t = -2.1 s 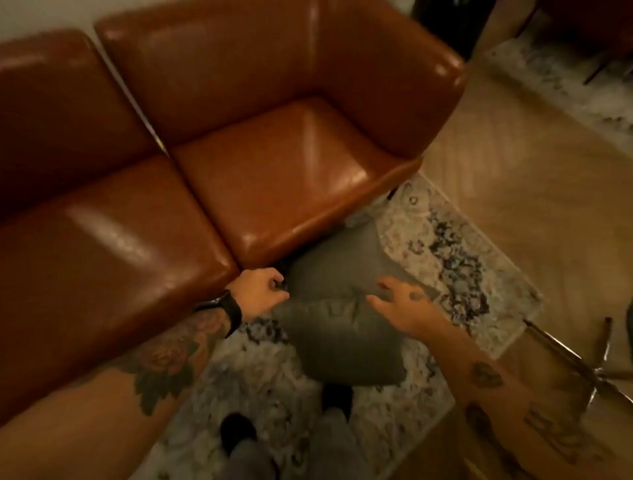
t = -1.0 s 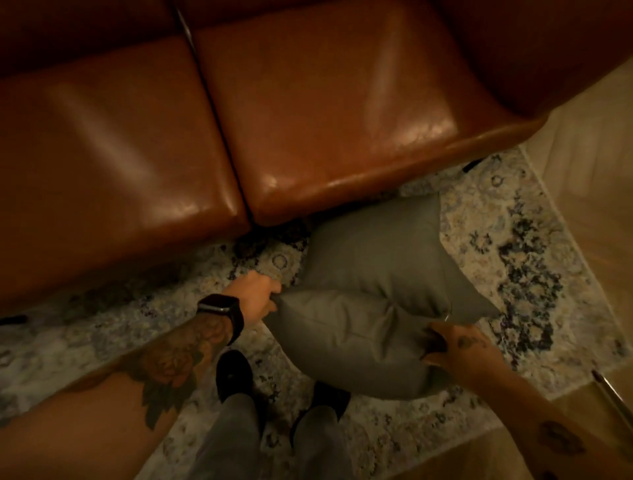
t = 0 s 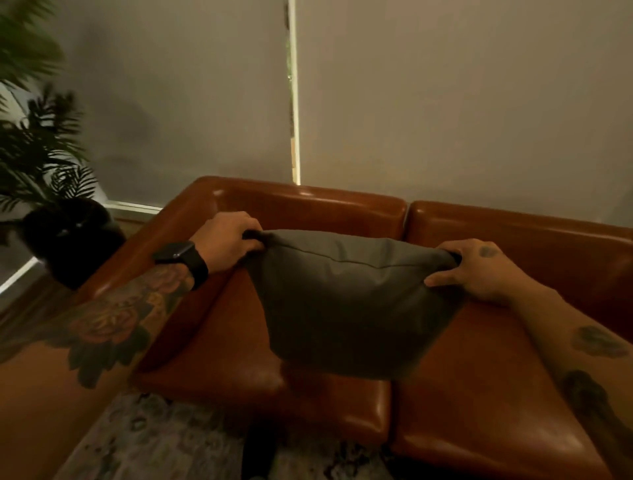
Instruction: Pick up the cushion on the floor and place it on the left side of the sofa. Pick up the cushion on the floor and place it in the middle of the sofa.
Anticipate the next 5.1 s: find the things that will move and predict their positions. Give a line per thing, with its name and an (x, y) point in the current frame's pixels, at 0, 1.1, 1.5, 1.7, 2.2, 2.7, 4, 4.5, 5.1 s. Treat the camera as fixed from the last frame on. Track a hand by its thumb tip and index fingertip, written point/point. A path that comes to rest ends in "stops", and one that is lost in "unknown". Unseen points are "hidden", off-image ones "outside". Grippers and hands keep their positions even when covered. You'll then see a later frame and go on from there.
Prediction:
gray square cushion: (348, 302) (273, 231) (271, 236) (266, 229) stops
gray square cushion: outside outside outside outside outside outside outside (520, 345) (400, 264)
left hand: (260, 242)/(262, 239) (237, 207)/(243, 189) (251, 202)/(249, 192) (280, 199)/(277, 192) (432, 359)/(430, 352) outside (534, 420)/(523, 420) (463, 275)/(446, 271) (363, 214)/(351, 219)
right hand: (423, 282)/(427, 267) (309, 209)/(311, 194) (313, 210)/(317, 192) (329, 216)/(336, 200) (487, 421)/(505, 410) outside outside outside (465, 226)/(477, 232)

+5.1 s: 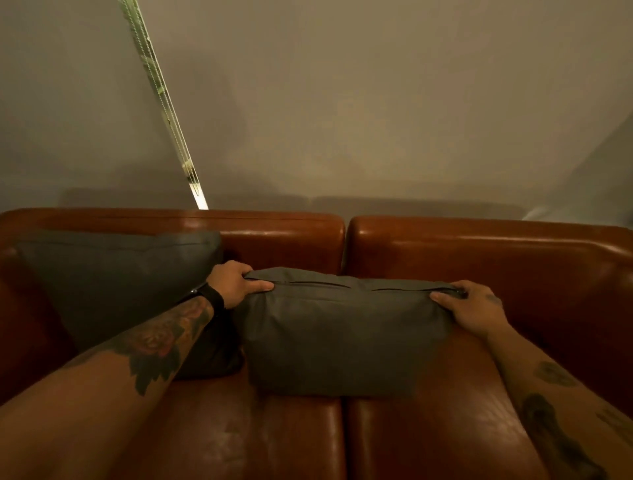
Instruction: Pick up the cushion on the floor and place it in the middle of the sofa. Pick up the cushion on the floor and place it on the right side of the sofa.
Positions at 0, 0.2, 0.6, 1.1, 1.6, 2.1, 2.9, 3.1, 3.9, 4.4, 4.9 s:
gray square cushion: (341, 334) (334, 324) (329, 313) (325, 303) stops
gray square cushion: outside outside outside outside outside outside outside outside outside outside (594, 320)
left hand: (274, 283)/(257, 290) (274, 278)/(259, 286) (276, 259)/(272, 245) (409, 364)/(404, 353) outside outside outside outside outside (539, 325)/(525, 309) (500, 264)/(484, 254)
right hand: (430, 290)/(446, 288) (410, 286)/(423, 288) (409, 277)/(407, 267) (485, 397)/(481, 383) outside outside outside outside outside outside (630, 267)/(630, 280)

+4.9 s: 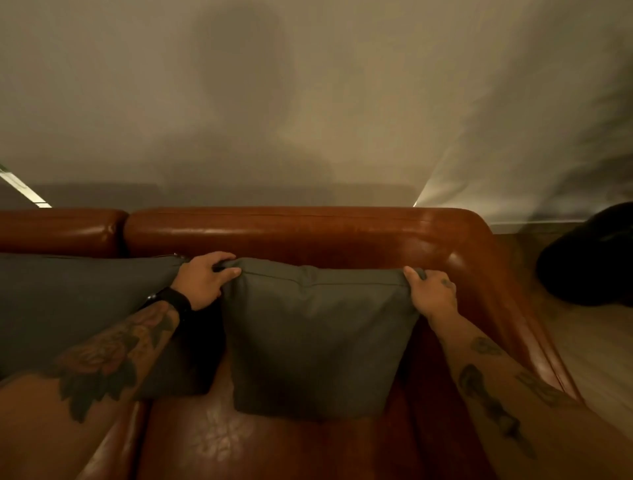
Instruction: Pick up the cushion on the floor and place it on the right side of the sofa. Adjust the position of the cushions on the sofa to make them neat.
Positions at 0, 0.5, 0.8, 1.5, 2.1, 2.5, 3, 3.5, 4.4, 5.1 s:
gray square cushion: (84, 317) (84, 317) (84, 317) (84, 317) (84, 317) (84, 317) (84, 317) (84, 317) (82, 325) (42, 337)
gray square cushion: (316, 338) (315, 309) (315, 307) (322, 301) (324, 300) (323, 297) (325, 304) stops
left hand: (238, 269)/(236, 256) (260, 276)/(216, 254) (274, 270)/(238, 251) (282, 261)/(239, 232) (289, 279)/(299, 249) (285, 275)/(303, 235) (286, 284)/(303, 245) (151, 282)/(153, 240) outside/(18, 274) (71, 296)/(84, 259)
right hand: (409, 264)/(423, 278) (376, 257)/(403, 254) (379, 261)/(392, 259) (402, 255)/(408, 254) (330, 275)/(331, 261) (338, 290)/(344, 236) (341, 298)/(342, 247) (230, 269)/(245, 230) (150, 266)/(190, 264) (78, 262)/(81, 261)

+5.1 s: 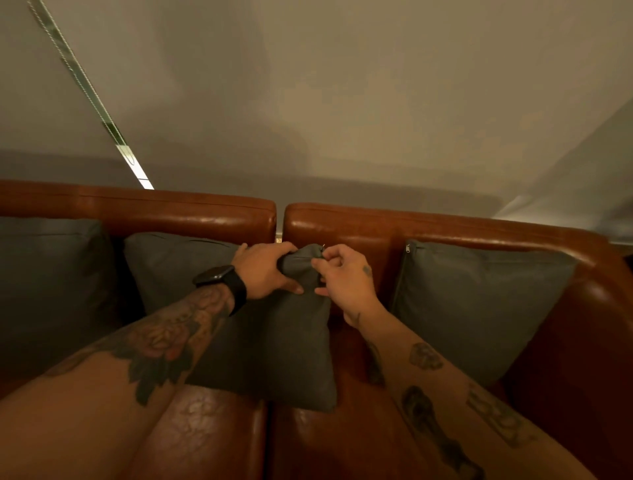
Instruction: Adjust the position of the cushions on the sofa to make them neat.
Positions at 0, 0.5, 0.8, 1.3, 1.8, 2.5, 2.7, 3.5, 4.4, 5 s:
gray square cushion: (49, 292) (49, 292) (49, 292) (49, 292) (49, 292) (49, 292) (49, 292) (49, 292) (12, 288) (1, 295)
gray square cushion: (252, 322) (262, 277) (264, 261) (268, 303) (272, 299) (267, 305) (268, 305) (282, 285) stops
left hand: (306, 288)/(298, 253) (239, 203)/(237, 196) (185, 199)/(186, 194) (192, 253)/(182, 254) (211, 248)/(190, 242) (197, 262)/(174, 246) (196, 273)/(174, 246) outside outside outside
right hand: (314, 258)/(318, 257) (320, 301)/(332, 256) (361, 231)/(380, 228) (344, 276)/(359, 238) (346, 254)/(356, 253) (334, 274)/(332, 242) (339, 277)/(333, 243) (84, 264)/(108, 241) (73, 221)/(86, 225) outside

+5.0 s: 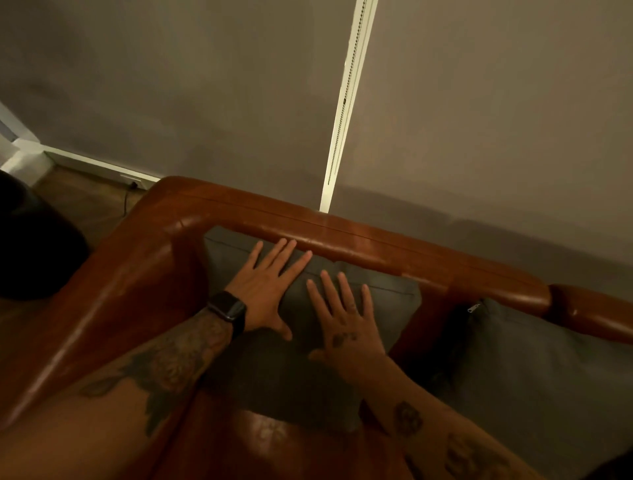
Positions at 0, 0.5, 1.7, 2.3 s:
gray square cushion: (299, 332) (288, 318) (416, 358) (416, 358)
gray square cushion: (544, 391) (544, 391) (517, 393) (513, 393)
left hand: (293, 337)/(306, 251) (286, 311)/(290, 231) (507, 399)/(556, 364) (512, 390)/(555, 352)
right hand: (308, 352)/(313, 279) (307, 325)/(311, 254) (574, 435)/(613, 381) (595, 431)/(604, 370)

